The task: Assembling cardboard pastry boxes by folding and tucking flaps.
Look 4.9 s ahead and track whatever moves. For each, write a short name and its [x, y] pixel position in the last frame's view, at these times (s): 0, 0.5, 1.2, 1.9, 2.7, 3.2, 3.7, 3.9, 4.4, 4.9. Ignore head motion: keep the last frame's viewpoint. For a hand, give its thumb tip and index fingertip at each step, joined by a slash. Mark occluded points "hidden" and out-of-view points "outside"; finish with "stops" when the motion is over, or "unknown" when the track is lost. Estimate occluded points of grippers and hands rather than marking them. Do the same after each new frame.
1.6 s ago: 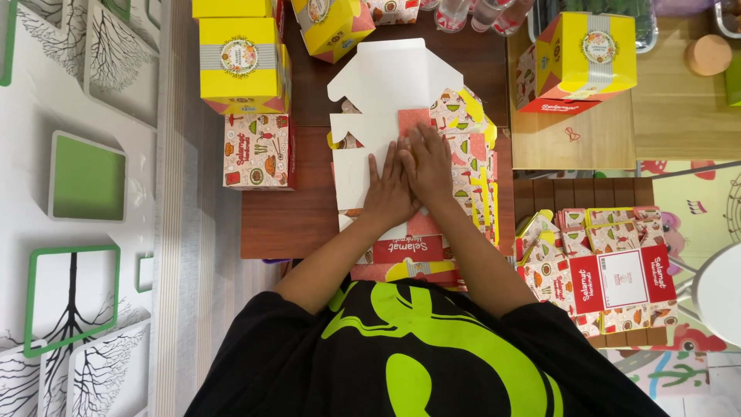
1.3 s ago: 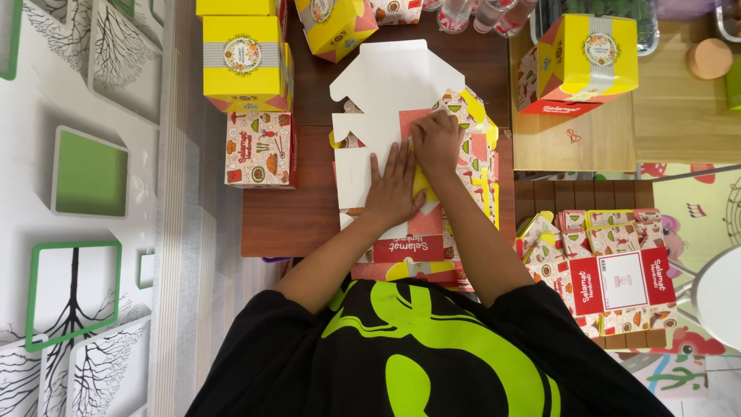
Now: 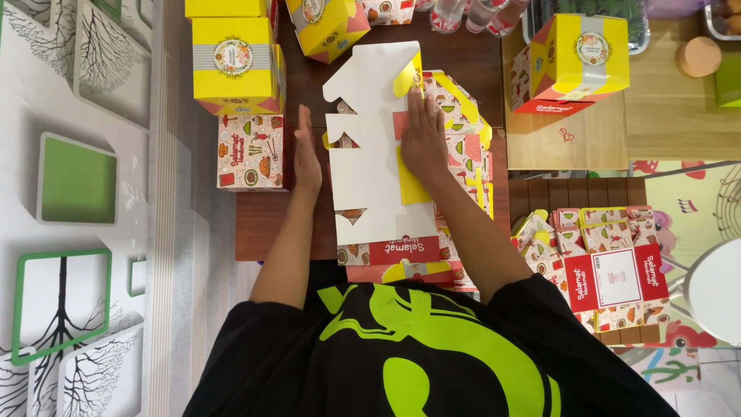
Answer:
yellow and pink cardboard pastry box: [384, 139] [387, 138] [394, 138] [406, 165] [407, 166] [406, 166] [406, 166] [407, 165] [404, 137] [399, 132]
left hand: [292, 133]/[301, 106] [340, 97]/[326, 67] [417, 112]/[395, 81] [429, 141]/[420, 110] [430, 152]/[421, 128] [428, 148]/[420, 121] [433, 149]/[423, 120] [435, 150]/[421, 117] [440, 122]/[419, 88] [411, 95]/[407, 73]
right hand: [407, 125]/[406, 95] [407, 124]/[405, 98] [395, 126]/[395, 104] [424, 143]/[429, 113] [380, 109]/[378, 105] [377, 98]/[376, 73] [378, 105]/[377, 81] [388, 95]/[384, 73] [443, 122]/[434, 102] [405, 174]/[415, 145]

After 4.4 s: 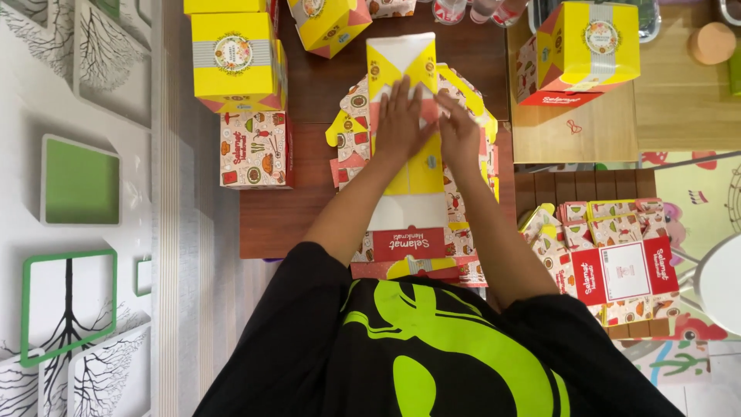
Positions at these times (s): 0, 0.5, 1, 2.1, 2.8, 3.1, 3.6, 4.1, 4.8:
yellow and pink cardboard pastry box: [405, 133] [400, 129] [401, 132] [406, 134] [406, 134] [400, 134] [405, 141] [400, 142] [400, 147]
left hand: [441, 118]/[420, 83] [411, 90]/[407, 69] [337, 175]/[338, 149] [365, 176]/[372, 151] [376, 148]/[378, 126] [373, 153]/[370, 132] [391, 165]/[379, 147] [399, 169]/[389, 152] [407, 171]/[395, 166]
right hand: [445, 118]/[435, 97] [406, 172]/[417, 141] [405, 176]/[403, 151] [465, 179]/[471, 154] [398, 240]/[396, 215] [418, 237]/[427, 199] [441, 226]/[437, 220] [442, 197]/[443, 187] [448, 195]/[453, 192]

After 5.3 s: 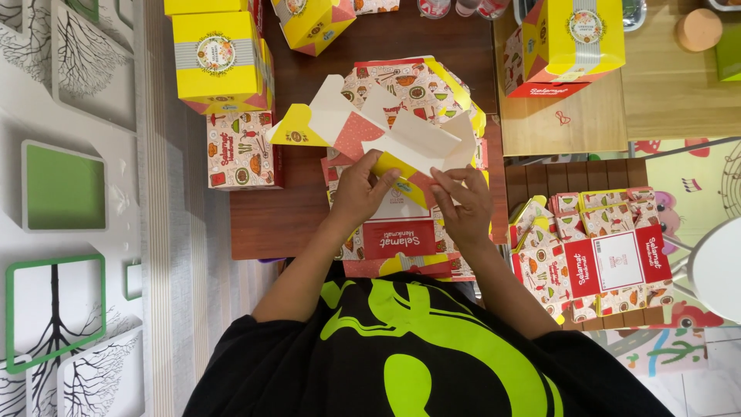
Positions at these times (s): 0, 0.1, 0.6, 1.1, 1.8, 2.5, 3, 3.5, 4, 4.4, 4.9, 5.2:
yellow and pink cardboard pastry box: [388, 139] [387, 136] [381, 146] [378, 150] [375, 156] [379, 148] [379, 138] [400, 97] [415, 121] [416, 127] [415, 116] [417, 116]
left hand: [396, 169]/[392, 165] [396, 171]/[393, 166] [398, 183]/[395, 171] [390, 136]/[402, 144] [405, 140]/[408, 139] [412, 157]/[414, 142] [413, 153]/[422, 140] [427, 163]/[434, 137] [388, 165]/[396, 152] [380, 165]/[387, 154] stops
right hand: [435, 184]/[435, 170] [433, 186]/[431, 172] [417, 203]/[416, 197] [472, 144]/[495, 118] [460, 145]/[447, 139] [449, 170]/[439, 169] [441, 176]/[431, 163] [421, 203]/[423, 167] [468, 145]/[476, 113] [452, 131]/[452, 111] [426, 148]/[422, 143] [425, 152]/[418, 148]

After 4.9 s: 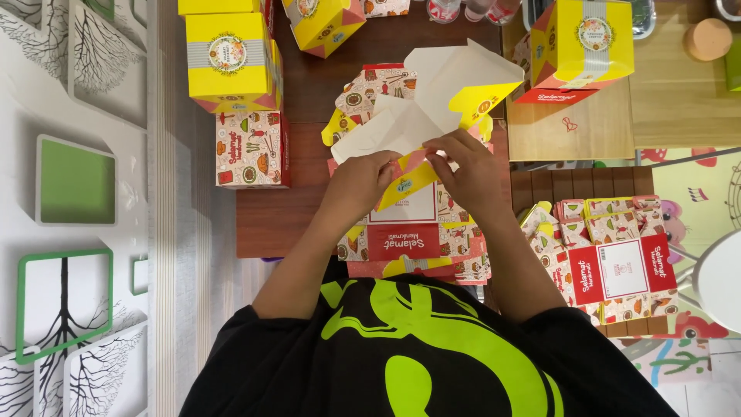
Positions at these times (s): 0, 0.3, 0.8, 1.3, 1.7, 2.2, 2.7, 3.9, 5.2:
yellow and pink cardboard pastry box: [423, 122] [424, 122] [414, 120] [423, 111] [449, 134] [411, 154] [391, 132] [407, 159] [403, 171]
left hand: [389, 170]/[396, 156] [389, 170]/[396, 157] [400, 173]/[396, 129] [413, 177]/[415, 152] [382, 158]/[390, 129] [359, 155]/[375, 145] [371, 160]/[400, 163] [391, 177]/[410, 188] [343, 224]/[350, 148]
right hand: [433, 154]/[428, 149] [431, 158]/[425, 153] [423, 163]/[413, 155] [423, 166]/[421, 161] [427, 169]/[424, 166] [390, 210]/[385, 189] [437, 182]/[441, 169] [436, 172]/[430, 159] [441, 169]/[450, 159]

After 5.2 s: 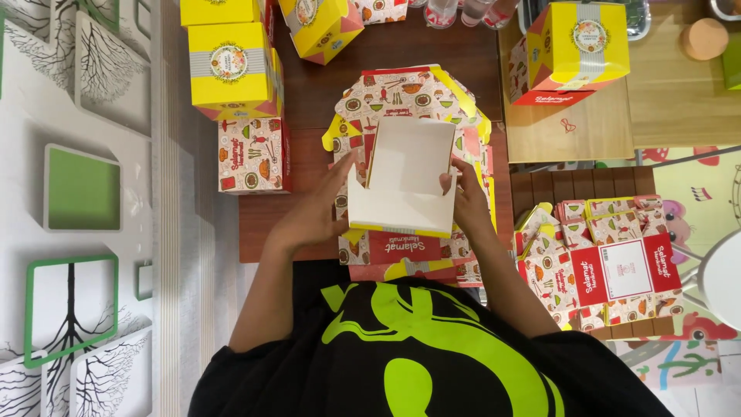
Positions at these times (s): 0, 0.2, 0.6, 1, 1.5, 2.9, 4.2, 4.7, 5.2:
yellow and pink cardboard pastry box: [405, 174] [406, 166] [411, 157] [411, 160] [406, 160] [405, 164] [390, 168] [392, 168] [396, 168]
left hand: [346, 227]/[353, 152] [374, 217]/[363, 147] [382, 186]/[353, 133] [381, 164]/[361, 143] [378, 154]/[370, 150] [367, 157]/[377, 171] [373, 207]/[325, 127] [376, 206]/[327, 126] [381, 208]/[333, 129]
right hand: [443, 171]/[452, 161] [450, 171]/[450, 164] [448, 197]/[452, 151] [445, 177]/[461, 143] [440, 173]/[451, 139] [438, 180]/[443, 151] [431, 209]/[441, 196] [437, 211]/[445, 198] [446, 223]/[455, 198]

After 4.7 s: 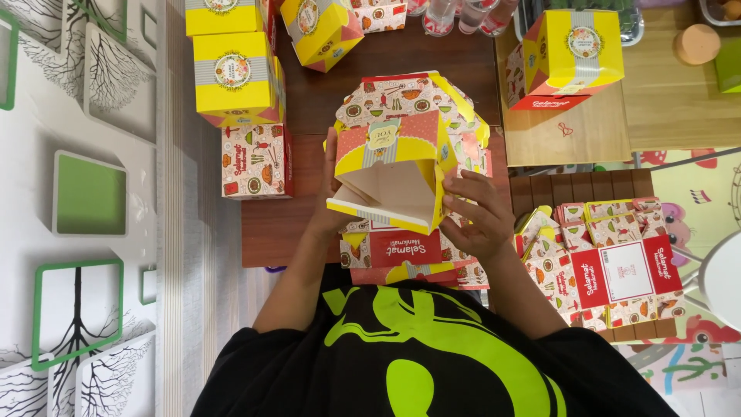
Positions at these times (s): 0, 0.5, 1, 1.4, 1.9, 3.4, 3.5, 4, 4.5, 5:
yellow and pink cardboard pastry box: [390, 170] [394, 170] [394, 163] [393, 164] [394, 167] [408, 152] [409, 151] [415, 161] stops
left hand: [375, 208]/[326, 130] [380, 211]/[332, 133] [382, 213]/[334, 132] [380, 211]/[330, 128] [381, 207]/[331, 131] [381, 173]/[352, 117] [379, 174]/[354, 119] [380, 179]/[363, 126] [396, 172]/[371, 128] [387, 170]/[369, 131]
right hand: [435, 212]/[442, 199] [443, 223]/[452, 198] [446, 213]/[445, 191] [443, 214]/[453, 165] [438, 234]/[434, 199] [441, 173]/[456, 135] [438, 176]/[457, 140] [438, 190]/[466, 132] [444, 178]/[460, 135] [448, 179]/[461, 135]

